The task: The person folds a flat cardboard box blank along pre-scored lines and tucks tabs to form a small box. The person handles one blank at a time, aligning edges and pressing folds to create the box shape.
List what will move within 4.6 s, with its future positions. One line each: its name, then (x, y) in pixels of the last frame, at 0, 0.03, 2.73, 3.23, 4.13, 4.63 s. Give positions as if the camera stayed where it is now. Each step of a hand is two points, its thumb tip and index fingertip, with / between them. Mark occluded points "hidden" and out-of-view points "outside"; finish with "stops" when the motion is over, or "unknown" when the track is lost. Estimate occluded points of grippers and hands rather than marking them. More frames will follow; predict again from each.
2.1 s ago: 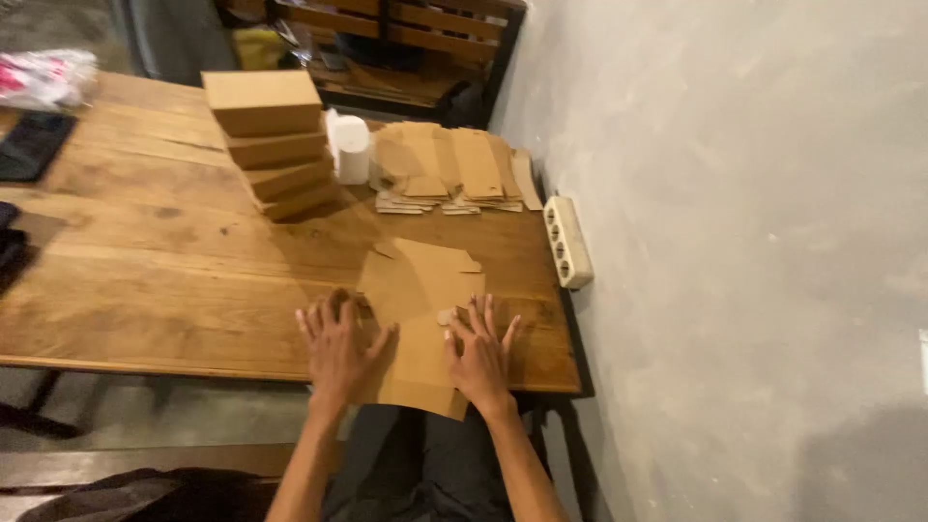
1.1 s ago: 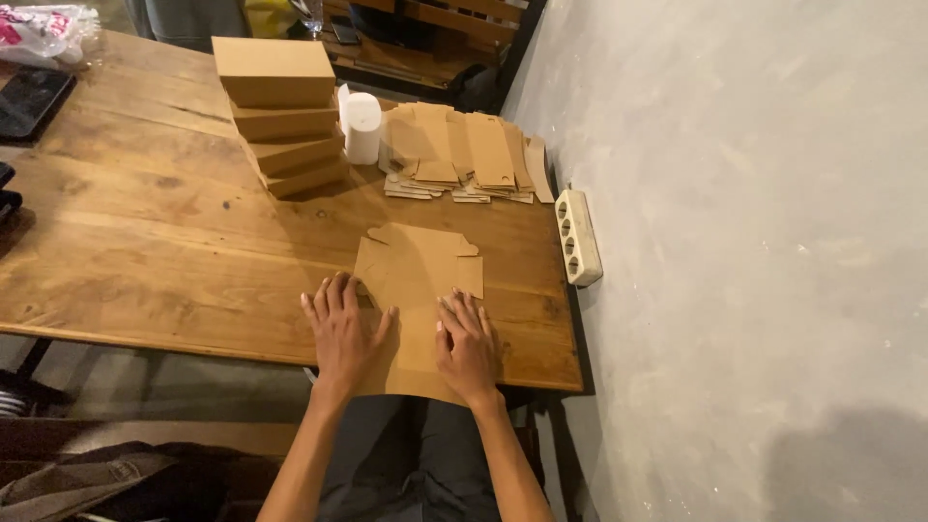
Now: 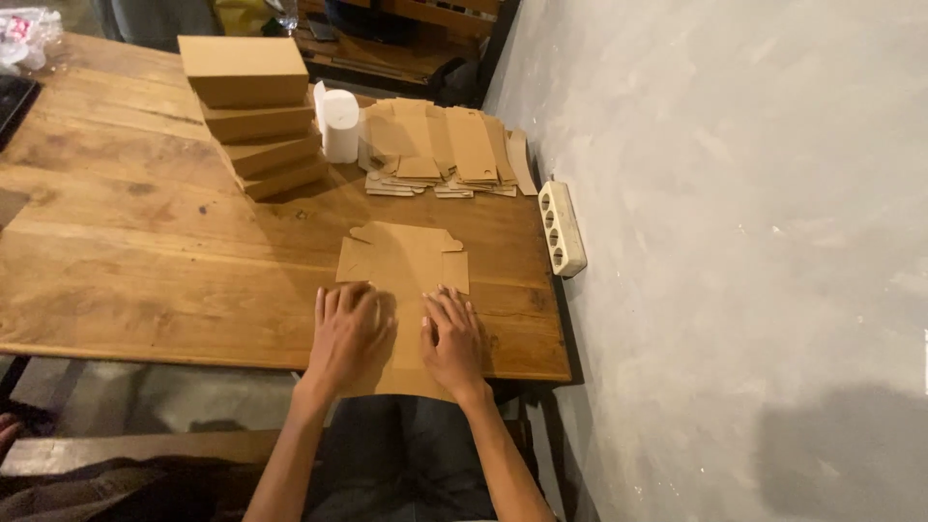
flat brown cardboard box blank: (400, 310) (399, 310) (399, 307) (399, 311) (401, 315) (395, 361)
right hand: (426, 319)/(422, 297) (424, 318)/(422, 297) (421, 318)/(421, 302) (429, 305)/(454, 281) (449, 290)/(461, 258) (446, 343)/(446, 317)

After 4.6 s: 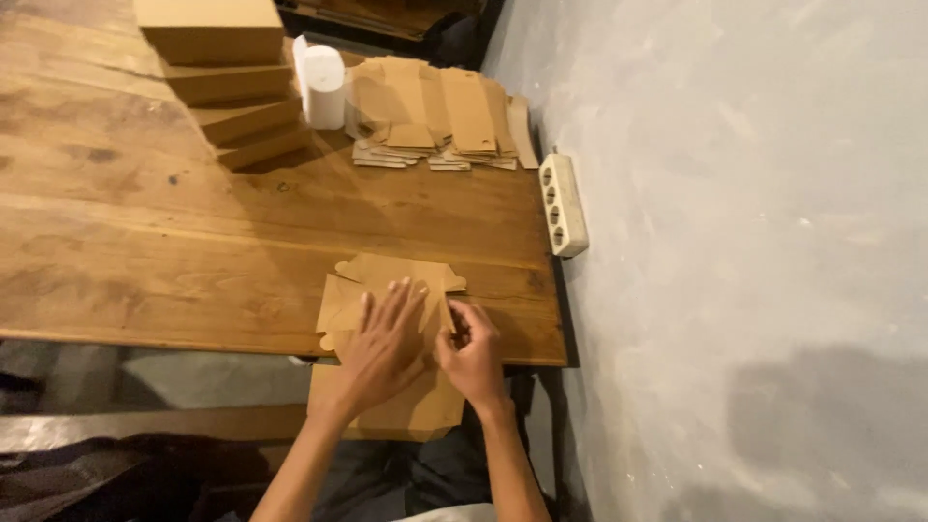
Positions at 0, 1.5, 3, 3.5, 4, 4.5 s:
flat brown cardboard box blank: (389, 348) (395, 365) stops
left hand: (428, 361)/(428, 297) (430, 356)/(422, 330) (427, 356)/(423, 326) (373, 343)/(322, 300) (374, 339)/(325, 309) (389, 355)/(381, 316)
right hand: (442, 331)/(443, 303) (437, 299)/(463, 273) (436, 335)/(446, 304) (437, 320)/(438, 297) (410, 328)/(413, 292) (399, 324)/(406, 286)

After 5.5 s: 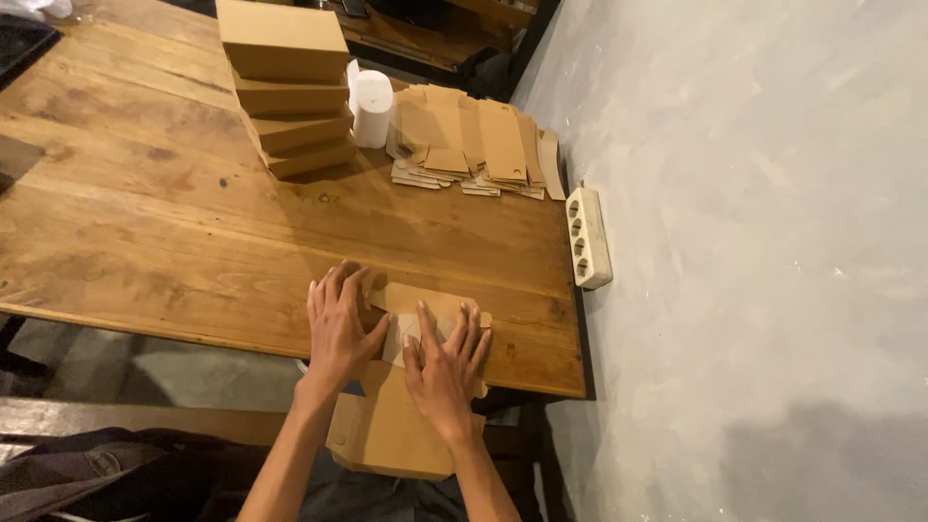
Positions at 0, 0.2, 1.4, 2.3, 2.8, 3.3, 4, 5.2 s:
flat brown cardboard box blank: (406, 377) (408, 378) (413, 381) (414, 383) (413, 381) (416, 383) (420, 376) (386, 267)
left hand: (394, 319)/(368, 271) (390, 314)/(375, 272) (385, 343)/(375, 303) (385, 347)/(379, 309) (388, 332)/(378, 282) (386, 356)/(382, 312) (420, 372)/(387, 326) (355, 233)/(356, 226)
right hand: (407, 339)/(420, 304) (408, 338)/(420, 302) (410, 339)/(423, 302) (411, 339)/(424, 303) (410, 340)/(423, 305) (410, 342)/(423, 307) (480, 355)/(485, 316) (483, 288)/(469, 264)

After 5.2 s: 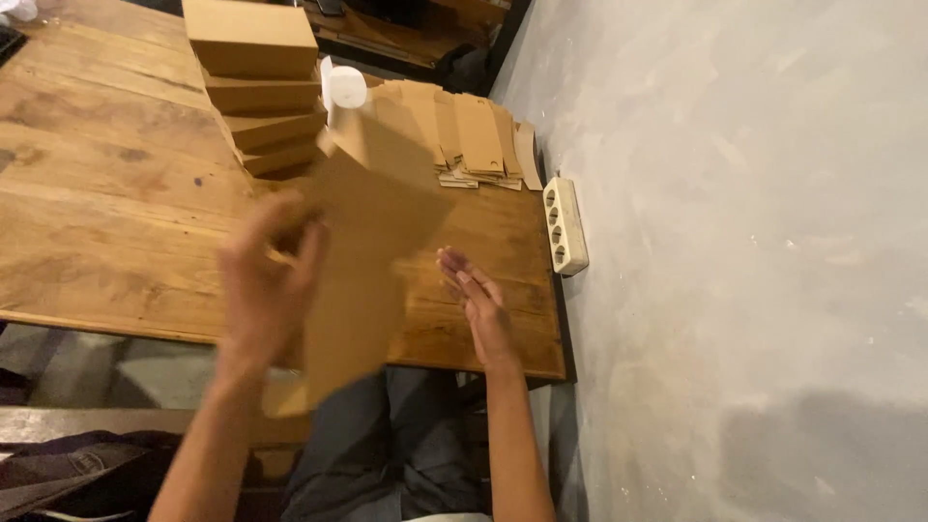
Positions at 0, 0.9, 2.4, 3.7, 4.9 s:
flat brown cardboard box blank: (360, 254) (387, 304) (368, 301) stops
left hand: (328, 222)/(328, 214) (436, 346)/(433, 300) (426, 331)/(429, 273) (420, 317)/(422, 280) (425, 322)/(422, 292)
right hand: (460, 274)/(446, 252) (483, 302)/(474, 296) (437, 325)/(434, 302) (438, 260)/(473, 241) (442, 270)/(472, 249)

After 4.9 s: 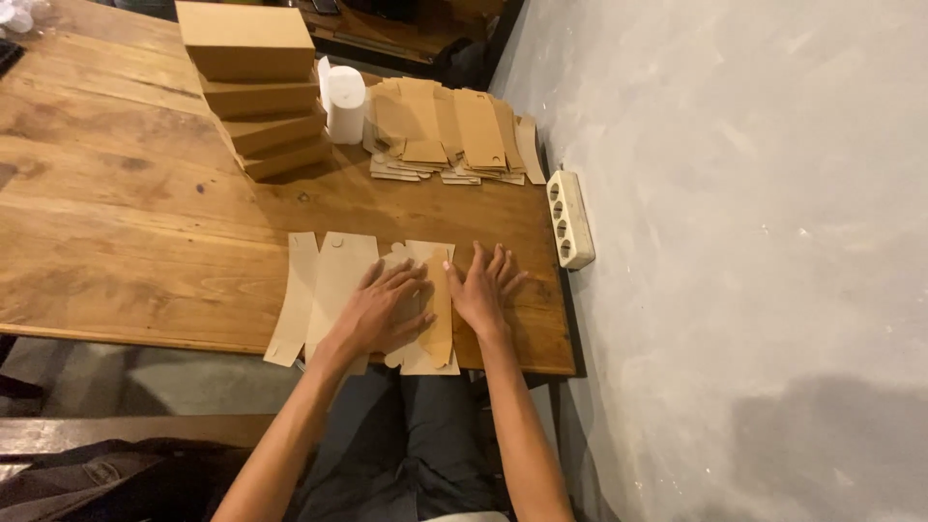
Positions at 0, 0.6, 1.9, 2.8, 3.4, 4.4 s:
right hand: (447, 268)/(477, 245) (446, 330)/(461, 300) (447, 328)/(466, 294) (449, 271)/(477, 246) (442, 326)/(464, 297) (448, 289)/(461, 259)

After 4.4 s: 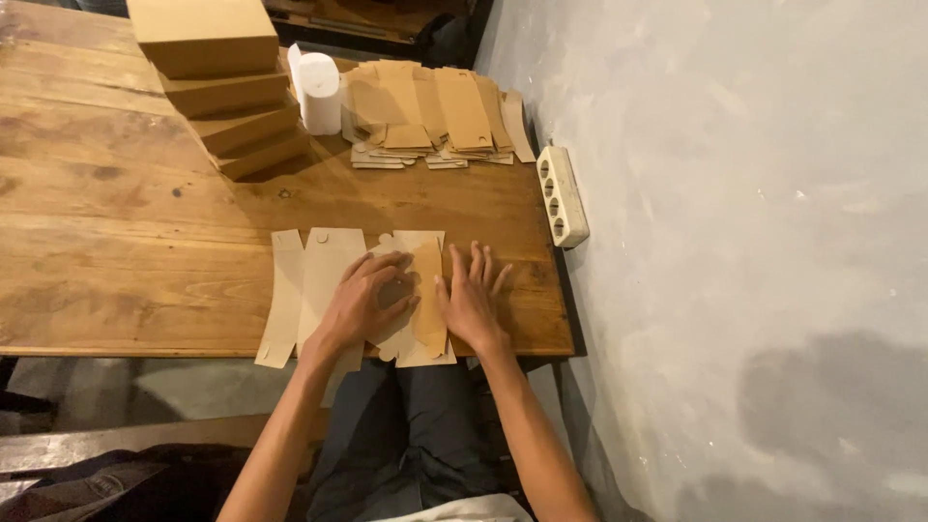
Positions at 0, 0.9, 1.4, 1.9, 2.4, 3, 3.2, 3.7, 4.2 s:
left hand: (414, 302)/(411, 285) (316, 331)/(316, 277) (278, 374)/(286, 336) (278, 264)/(251, 243) (429, 343)/(411, 296) (426, 321)/(420, 283) (426, 323)/(423, 291) stops
right hand: (438, 280)/(449, 249) (455, 306)/(427, 298) (466, 291)/(464, 269) (472, 287)/(473, 283) (454, 307)/(447, 293) (441, 340)/(442, 319) (440, 339)/(443, 319) (444, 279)/(455, 253) (446, 328)/(443, 297)

